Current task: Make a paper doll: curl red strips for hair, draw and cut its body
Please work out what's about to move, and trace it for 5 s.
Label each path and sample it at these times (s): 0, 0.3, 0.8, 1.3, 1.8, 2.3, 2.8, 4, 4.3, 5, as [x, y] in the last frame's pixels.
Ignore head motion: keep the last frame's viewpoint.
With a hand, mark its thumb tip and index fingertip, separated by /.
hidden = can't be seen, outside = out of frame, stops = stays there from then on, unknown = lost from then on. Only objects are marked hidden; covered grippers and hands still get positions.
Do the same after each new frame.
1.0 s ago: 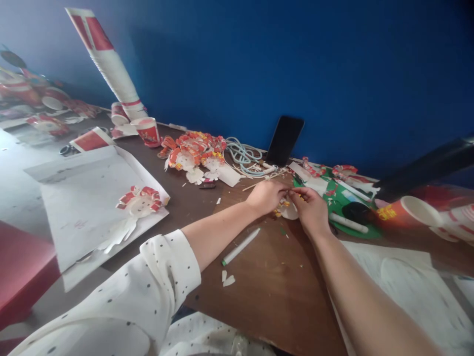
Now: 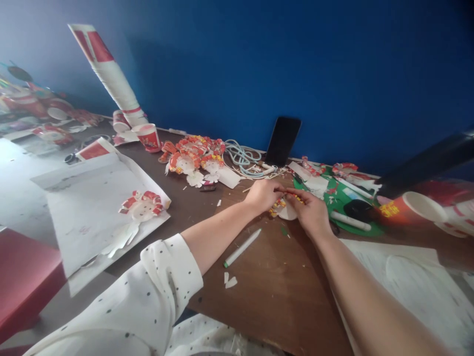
left hand: [282, 194]/[285, 193] [283, 195]/[287, 194] [283, 194]/[286, 194] [282, 194]/[286, 195] [283, 191]/[288, 192] [282, 184]/[280, 193] [284, 194]/[291, 188] [282, 195]/[287, 192] stops

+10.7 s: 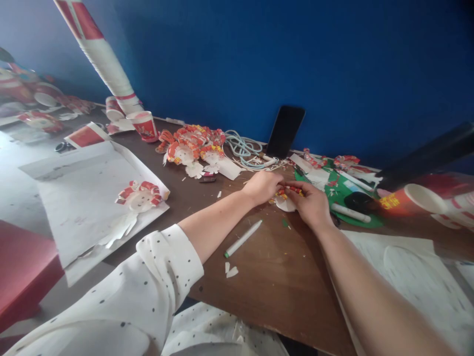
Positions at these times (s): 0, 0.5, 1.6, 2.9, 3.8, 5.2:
left hand: [281, 185]/[280, 188] [279, 179]/[284, 180] [287, 187]/[284, 185] [278, 185]/[283, 184] [281, 175]/[284, 178] [282, 180]/[289, 175]
right hand: [286, 189]/[284, 184] [290, 188]/[288, 184] [295, 184]/[293, 181] stops

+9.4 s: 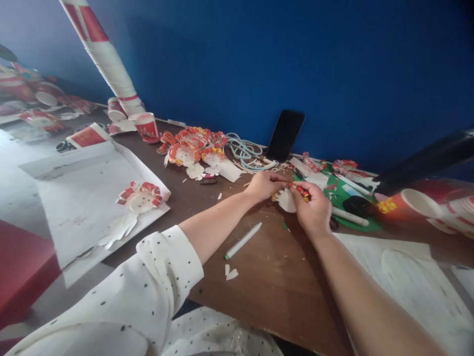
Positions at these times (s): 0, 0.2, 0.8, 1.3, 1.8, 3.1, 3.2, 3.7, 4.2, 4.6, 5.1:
left hand: [288, 185]/[288, 182] [287, 185]/[287, 183] [289, 186]/[289, 182] [289, 184]/[291, 182] [288, 186]/[289, 183] [286, 187]/[288, 186] [285, 187]/[288, 186] [285, 190]/[290, 174] [281, 184]/[281, 185] [279, 185]/[280, 184] [274, 182]/[277, 182]

